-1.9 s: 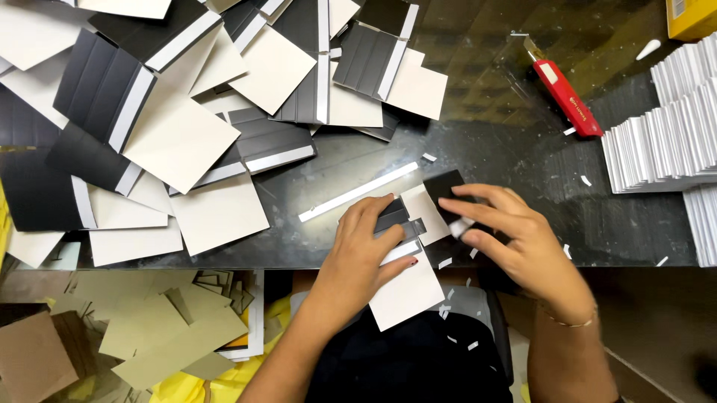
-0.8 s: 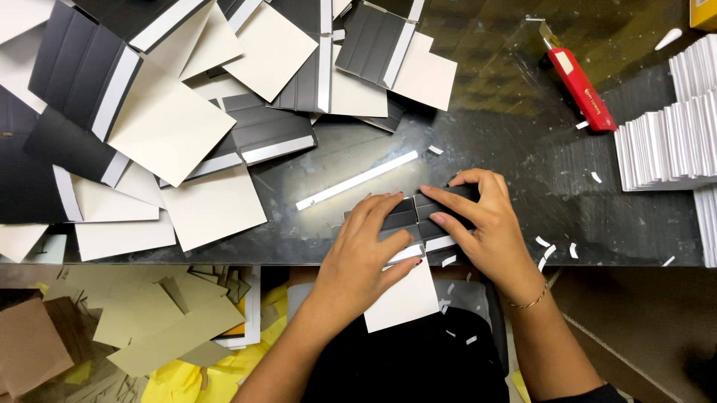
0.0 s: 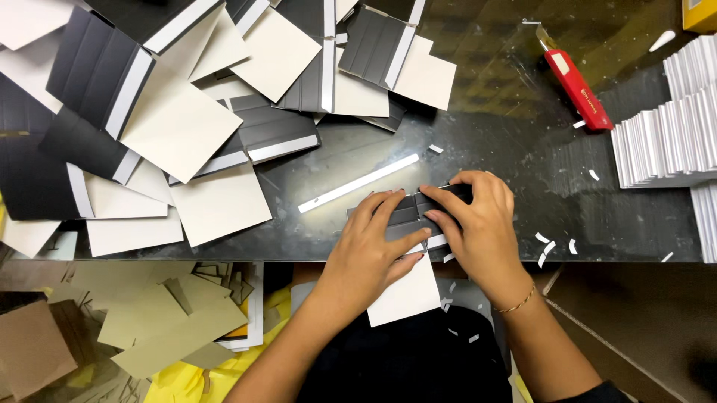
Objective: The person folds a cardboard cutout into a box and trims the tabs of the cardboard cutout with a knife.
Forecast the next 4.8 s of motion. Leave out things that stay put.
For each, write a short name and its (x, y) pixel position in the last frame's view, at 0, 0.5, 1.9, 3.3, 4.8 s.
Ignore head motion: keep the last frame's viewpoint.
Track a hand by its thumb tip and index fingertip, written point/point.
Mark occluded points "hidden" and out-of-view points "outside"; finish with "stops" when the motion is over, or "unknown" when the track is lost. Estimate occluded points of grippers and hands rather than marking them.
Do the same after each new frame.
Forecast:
black and white cardboard box cutout: (411, 240) (392, 239) (362, 231) (395, 241) (403, 213)
red utility knife: (575, 83) (575, 83) (575, 83) (575, 83) (517, 166)
left hand: (419, 251)/(423, 230) (409, 245)/(411, 230) (395, 271)/(388, 211) (396, 260)/(384, 266) (385, 206)/(404, 177)
right hand: (432, 211)/(426, 188) (420, 258)/(414, 210) (391, 240)/(395, 193) (443, 216)/(435, 194) (541, 115)/(515, 112)

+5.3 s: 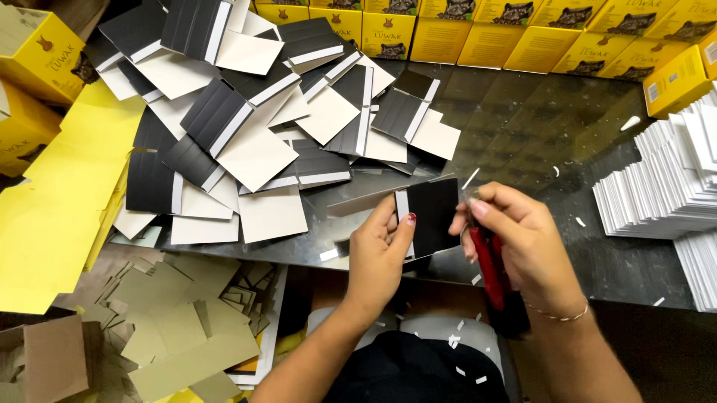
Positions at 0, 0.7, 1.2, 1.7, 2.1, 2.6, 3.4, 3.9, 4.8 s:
black and white cardboard box cutout: (414, 216) (411, 229) (412, 234) (419, 200) (405, 209) (403, 210) (423, 220) (418, 213) (412, 207)
red utility knife: (484, 252) (509, 249) (530, 247) (534, 244) (531, 251) (532, 239) (528, 247) (524, 230) (554, 218)
left hand: (405, 220)/(408, 196) (424, 240)/(440, 220) (427, 245)/(445, 229) (426, 253)/(423, 254) (422, 250)/(399, 269) (423, 248)/(400, 266) (415, 242)/(426, 226) (416, 234)/(428, 228) (379, 257)/(400, 235)
right hand: (486, 193)/(461, 210) (452, 223)/(464, 241) (445, 232)/(476, 247) (459, 250)/(484, 258) (441, 240)/(465, 245) (437, 241)/(473, 249) (442, 227)/(464, 232) (430, 238)/(459, 242) (487, 203)/(479, 192)

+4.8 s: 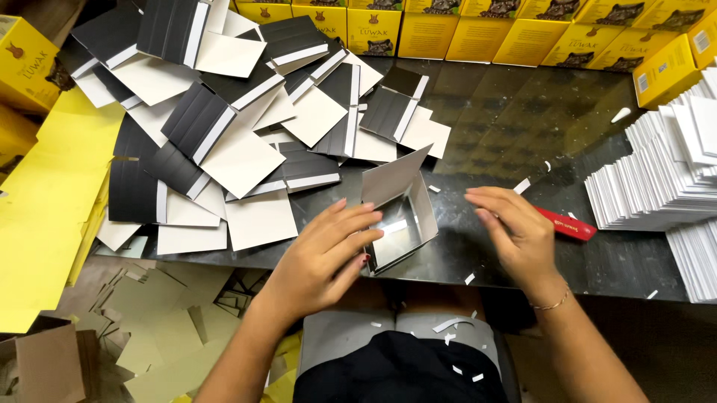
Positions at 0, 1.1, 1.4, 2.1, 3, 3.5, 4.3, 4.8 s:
black and white cardboard box cutout: (399, 210) (397, 207) (397, 207) (396, 207) (387, 207) (384, 210) stops
left hand: (367, 263)/(388, 240) (389, 250)/(384, 246) (386, 244)/(385, 244) (382, 239)/(361, 226) (393, 255)/(350, 177) (394, 260)/(362, 184) (392, 261)/(364, 187) (393, 268)/(367, 188)
right hand: (477, 202)/(468, 192) (432, 254)/(423, 218) (423, 243)/(425, 219) (430, 235)/(438, 217) (400, 187)/(380, 169) (409, 229)/(386, 229) (413, 229)/(386, 236) (419, 244)/(387, 237)

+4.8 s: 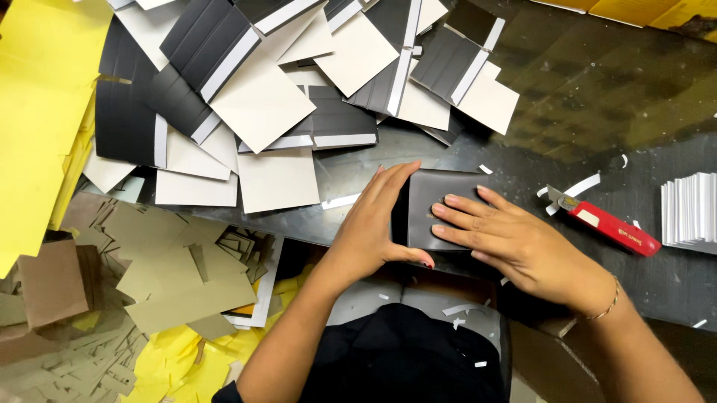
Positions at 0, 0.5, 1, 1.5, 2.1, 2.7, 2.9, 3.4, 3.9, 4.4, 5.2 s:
black and white cardboard box cutout: (445, 210) (452, 209) (457, 225) (620, 94) (682, 68) stops
red utility knife: (608, 224) (608, 224) (608, 224) (608, 224) (601, 228) (497, 209) (515, 199) (494, 223) (491, 222) (523, 244) (542, 247)
black and white cardboard box cutout: (464, 67) (464, 67) (464, 67) (464, 67) (509, 75) (453, 220) (474, 201) (464, 190) (467, 180) (448, 166) (451, 216)
left hand: (437, 270)/(419, 166) (440, 267)/(422, 168) (445, 265)/(422, 171) (435, 141)/(425, 105) (481, 79)/(499, 85) (450, 172)/(458, 187) (503, 309)/(466, 171) (457, 266)/(480, 191) (461, 251)/(462, 195) (453, 239)/(455, 216) (456, 243)/(474, 217)
right hand: (476, 249)/(437, 234) (449, 284)/(427, 230) (497, 268)/(497, 195) outside/(610, 116) (566, 236)/(577, 206) (466, 227)/(486, 193) (490, 213)/(494, 178) (484, 238)/(481, 197) (486, 232)/(481, 213) (485, 246)/(498, 202) (571, 229)/(534, 256)

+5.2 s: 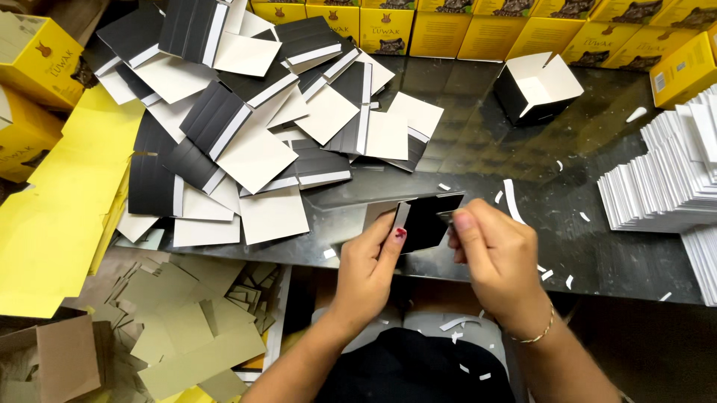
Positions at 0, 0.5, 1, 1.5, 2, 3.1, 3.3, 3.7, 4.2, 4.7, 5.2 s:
red utility knife: (457, 221) (524, 253) (543, 261) (548, 247) (543, 232) (565, 253) (566, 253) (569, 253) (538, 250) (453, 297) hidden
black and white cardboard box cutout: (408, 222) (408, 234) (414, 236) (414, 236) (410, 227) (420, 240) (421, 241) (428, 246) (424, 222) (400, 205) (399, 205)
left hand: (397, 230)/(410, 210) (408, 243)/(422, 214) (413, 244)/(425, 217) (412, 245)/(426, 217) (414, 244)/(427, 214) (427, 256)/(443, 226) (426, 258)/(445, 228) (430, 260)/(456, 232) (421, 255)/(425, 206) (396, 227)/(394, 202) (415, 246)/(426, 218)
right hand: (471, 203)/(457, 231) (445, 218)/(456, 249) (453, 213)/(466, 243) (455, 211)/(472, 243) (438, 222)/(468, 233) (449, 230)/(482, 236) (452, 234)/(482, 240) (453, 243)/(482, 246) (434, 269)/(471, 272) (431, 340)/(452, 316) (442, 224)/(454, 240)

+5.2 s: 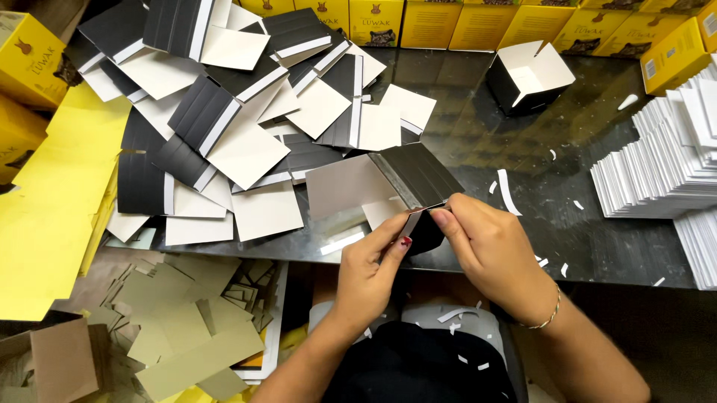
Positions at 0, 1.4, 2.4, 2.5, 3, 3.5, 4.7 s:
red utility knife: hidden (530, 249) (583, 217) (581, 210) (549, 199) stops
black and white cardboard box cutout: (394, 196) (406, 212) (413, 204) (397, 198) (387, 186) (399, 184) (385, 182)
left hand: (411, 236)/(421, 208) (394, 241)/(412, 228) (395, 260)/(399, 261) (382, 258)/(391, 254) (358, 240)/(387, 223) (365, 226)/(387, 215) (373, 226)/(394, 220)
right hand: (438, 214)/(450, 230) (424, 222)/(449, 232) (508, 192)/(527, 197) (511, 191)/(519, 186) (415, 170)/(405, 165) (409, 187)/(409, 187) (359, 146)/(383, 123)

